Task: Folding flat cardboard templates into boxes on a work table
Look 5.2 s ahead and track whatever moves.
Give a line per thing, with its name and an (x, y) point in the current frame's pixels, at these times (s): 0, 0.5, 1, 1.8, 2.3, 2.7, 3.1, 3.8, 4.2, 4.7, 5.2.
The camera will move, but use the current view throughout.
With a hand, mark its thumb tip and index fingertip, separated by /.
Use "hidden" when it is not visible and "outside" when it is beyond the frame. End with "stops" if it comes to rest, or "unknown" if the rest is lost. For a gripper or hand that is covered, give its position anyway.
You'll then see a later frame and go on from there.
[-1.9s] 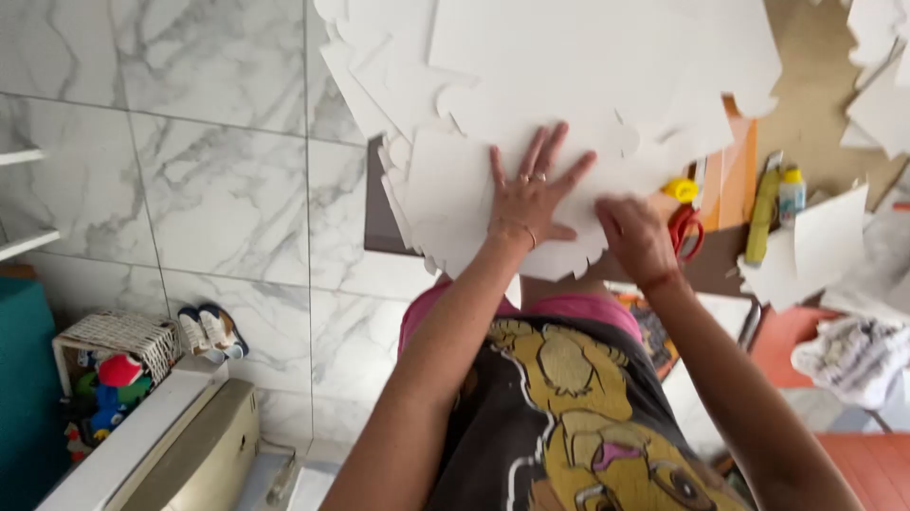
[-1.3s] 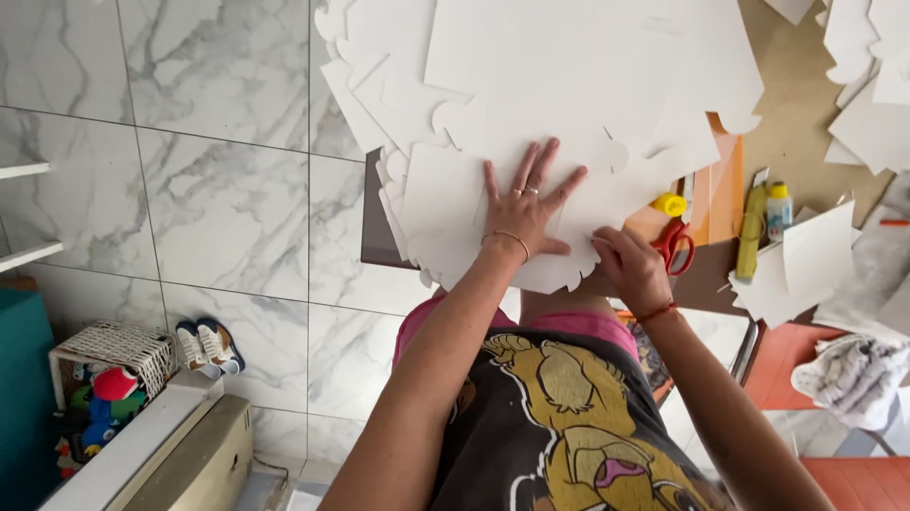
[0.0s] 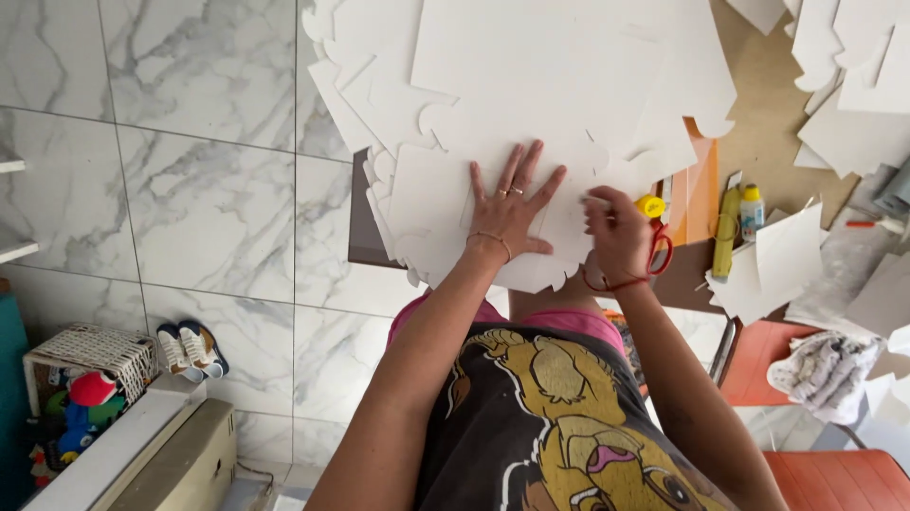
small white eraser: (587, 200) (581, 203) (490, 168) (471, 164) (496, 168) (583, 167) (552, 222) (493, 238) (529, 245) (544, 249) (461, 213)
left hand: (546, 251)/(565, 168) (460, 238)/(435, 152) (451, 261)/(445, 146) stops
right hand: (594, 201)/(593, 189) (592, 207)/(594, 198) (488, 173)/(501, 172) (473, 169)/(484, 165) (495, 173)/(507, 168) (587, 168)/(595, 166) (552, 224)/(560, 242) (488, 243)/(501, 251) (528, 248)/(546, 263) (546, 248)/(560, 265) (461, 218)/(476, 223)

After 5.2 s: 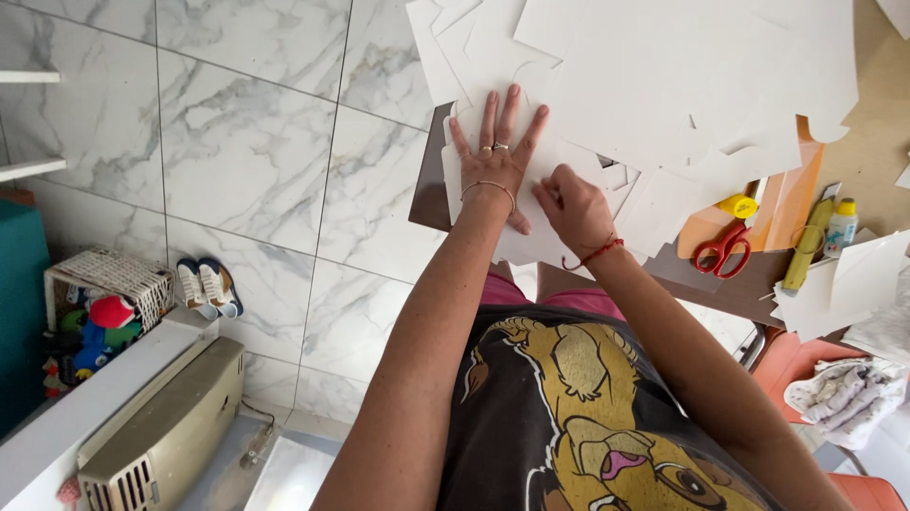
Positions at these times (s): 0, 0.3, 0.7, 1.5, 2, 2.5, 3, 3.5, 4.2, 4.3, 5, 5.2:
small white eraser: (539, 183) (542, 176) (548, 164) (557, 143) (588, 157) (682, 212) (833, 223) (854, 208) (666, 178) (670, 170) (665, 115) (649, 123)
white cardboard box template with window: hidden hidden hidden hidden hidden outside outside outside (673, 61) (659, 76) (668, 69) (668, 69)
left hand: (521, 238)/(542, 110) (522, 239)/(543, 109) (521, 240)/(542, 109) (526, 235)/(544, 107) (523, 234)/(543, 106) (620, 227)/(657, 206) outside outside (536, 220)/(529, 223) (541, 228)/(532, 231) (612, 189)/(675, 81) (610, 189)/(671, 80)
right hand: (538, 188)/(554, 196) (538, 192)/(557, 202) (540, 183)/(555, 194) (555, 151)/(571, 158) (586, 162)/(602, 165) (692, 215)/(690, 209) (846, 230)/(834, 224) (870, 219)/(856, 202) (679, 181)/(672, 173) (678, 174)/(678, 169) (668, 122)/(671, 123) (647, 132)/(657, 137)

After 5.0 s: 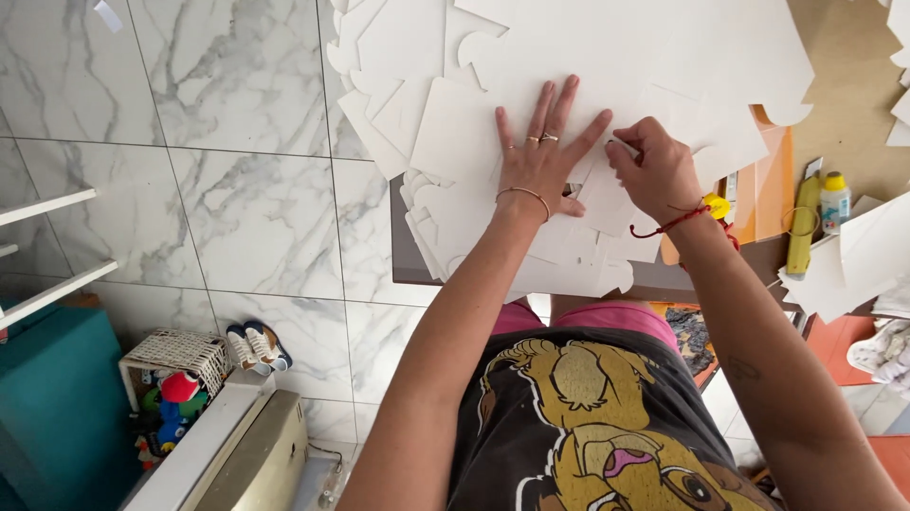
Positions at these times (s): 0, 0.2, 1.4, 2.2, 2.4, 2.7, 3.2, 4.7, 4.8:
small white eraser: (611, 141) (596, 153) (517, 143) (511, 126) (538, 124) (583, 122) (671, 117) (737, 183) (716, 182)
white cardboard box template with window: hidden hidden hidden hidden hidden hidden hidden (629, 47) (603, 78)
left hand: (579, 219)/(609, 111) (577, 219)/(606, 111) (507, 225)/(466, 129) (508, 224)/(464, 128) (508, 222)/(464, 129) (508, 224)/(466, 128) (508, 225)/(464, 131) (544, 247)/(539, 248) (565, 270)/(560, 272)
right hand: (614, 148)/(620, 146) (597, 162)/(607, 165) (519, 152)/(530, 139) (508, 137)/(524, 142) (502, 171)/(506, 164) (485, 197)/(495, 198) (672, 124)/(683, 123) (739, 186)/(746, 187) (720, 184)/(725, 189)

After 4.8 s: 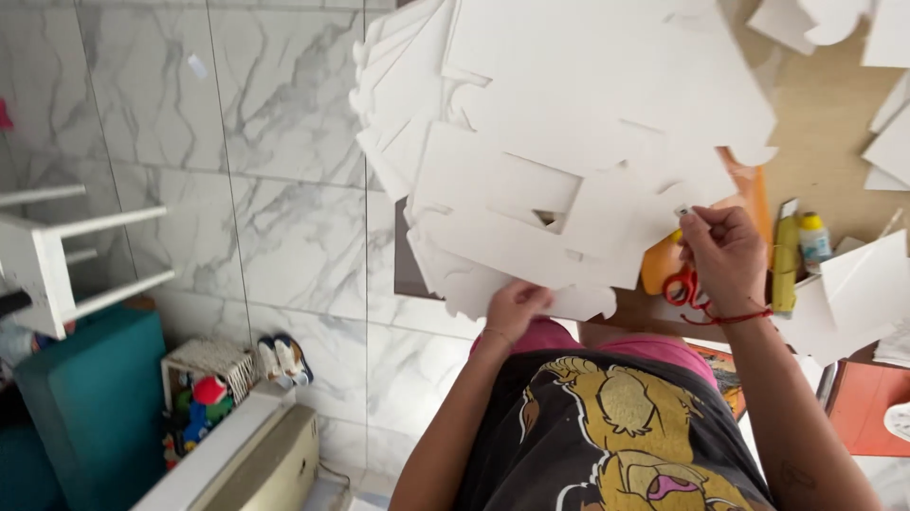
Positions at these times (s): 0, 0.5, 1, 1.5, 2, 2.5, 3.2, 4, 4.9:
small white eraser: (682, 213) (553, 196) (510, 157) (486, 231) (507, 223) (498, 219) (608, 207) (578, 238) (569, 174)
white cardboard box template with window: (586, 121) (574, 150) stops
left hand: (551, 290)/(549, 294) (511, 235)/(472, 184) (515, 257)/(471, 165) stops
right hand: (686, 215)/(692, 220) (555, 199)/(564, 198) (514, 157)/(528, 166) (491, 233)/(499, 235) (511, 229)/(518, 226) (504, 224)/(509, 224) (612, 209)/(621, 220) (576, 247)/(587, 254) (568, 177)/(579, 177)

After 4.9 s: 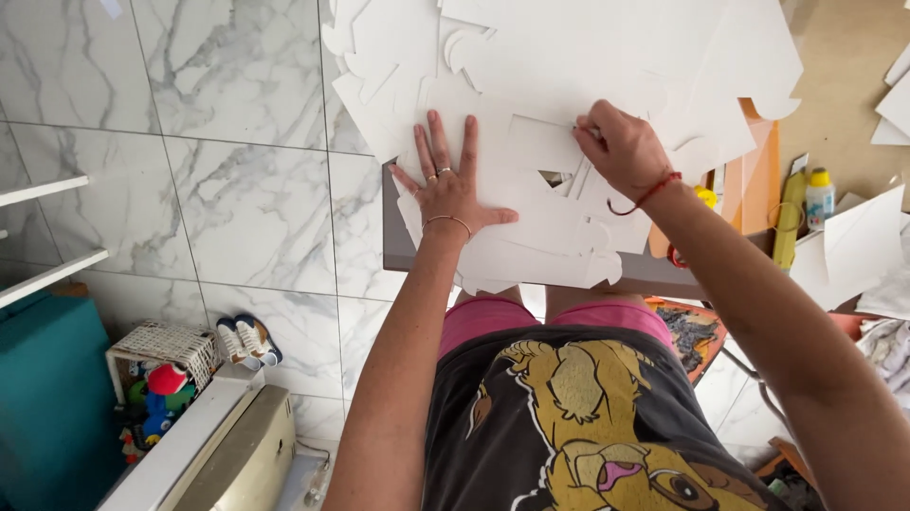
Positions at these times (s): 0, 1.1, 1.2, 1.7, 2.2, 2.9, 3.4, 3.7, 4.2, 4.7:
small white eraser: (577, 128) (541, 122) (510, 111) (721, 179) (790, 199) (834, 193) (683, 207) (520, 210) hidden hidden
white cardboard box template with window: hidden hidden hidden outside outside outside (552, 95) (541, 105) stops
left hand: (512, 220)/(469, 116) (512, 221)/(468, 117) (513, 220)/(468, 117) (551, 187)/(481, 103) outside outside (407, 83)/(366, 16) (486, 250)/(449, 159) (493, 258)/(447, 159) (495, 257)/(447, 155)
right hand: (576, 132)/(588, 132) (542, 128)/(553, 121) (510, 119)/(519, 117) (722, 186)/(730, 201) (803, 206)/(796, 204) (836, 204)/(832, 208) (684, 209)/(695, 214) (527, 215)/(526, 200) (483, 188)/(494, 190) (471, 175)/(489, 184)

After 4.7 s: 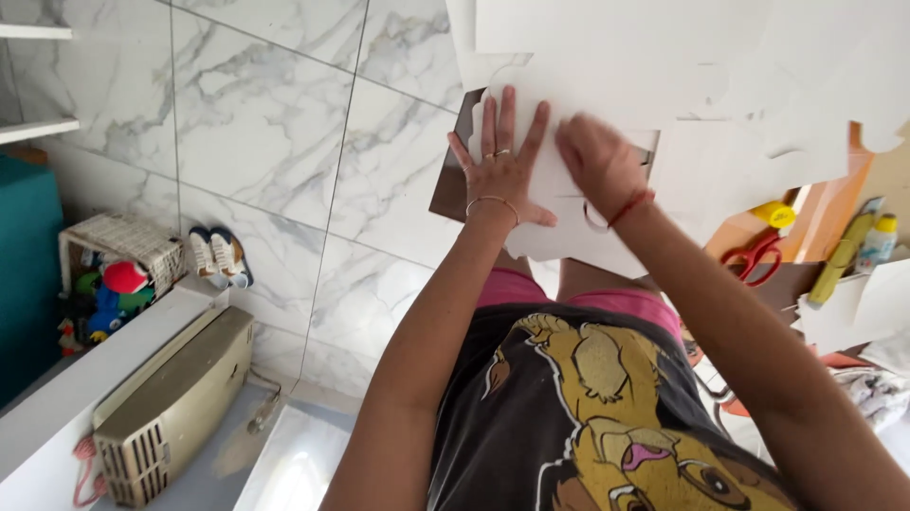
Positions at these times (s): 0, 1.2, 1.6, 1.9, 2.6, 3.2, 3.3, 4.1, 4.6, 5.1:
small white eraser: hidden (666, 183) (644, 200) (657, 190) (688, 167) (711, 167) (678, 144) (647, 135) (833, 233) (909, 268)
left hand: (554, 227)/(543, 105) (574, 229)/(583, 109) (588, 164)/(671, 107) (643, 205)/(669, 108) (647, 223)/(673, 114) (631, 214)/(619, 83) (589, 229)/(594, 95) (565, 230)/(573, 101) (904, 160)/(891, 144) outside
right hand: (560, 134)/(575, 149) (667, 188)/(672, 191) (643, 209)/(653, 215) (645, 211)/(657, 220) (688, 168)/(696, 164) (720, 175)/(714, 158) (682, 154)/(682, 140) (642, 142)/(653, 137) (842, 240)/(834, 238) outside/(904, 275)

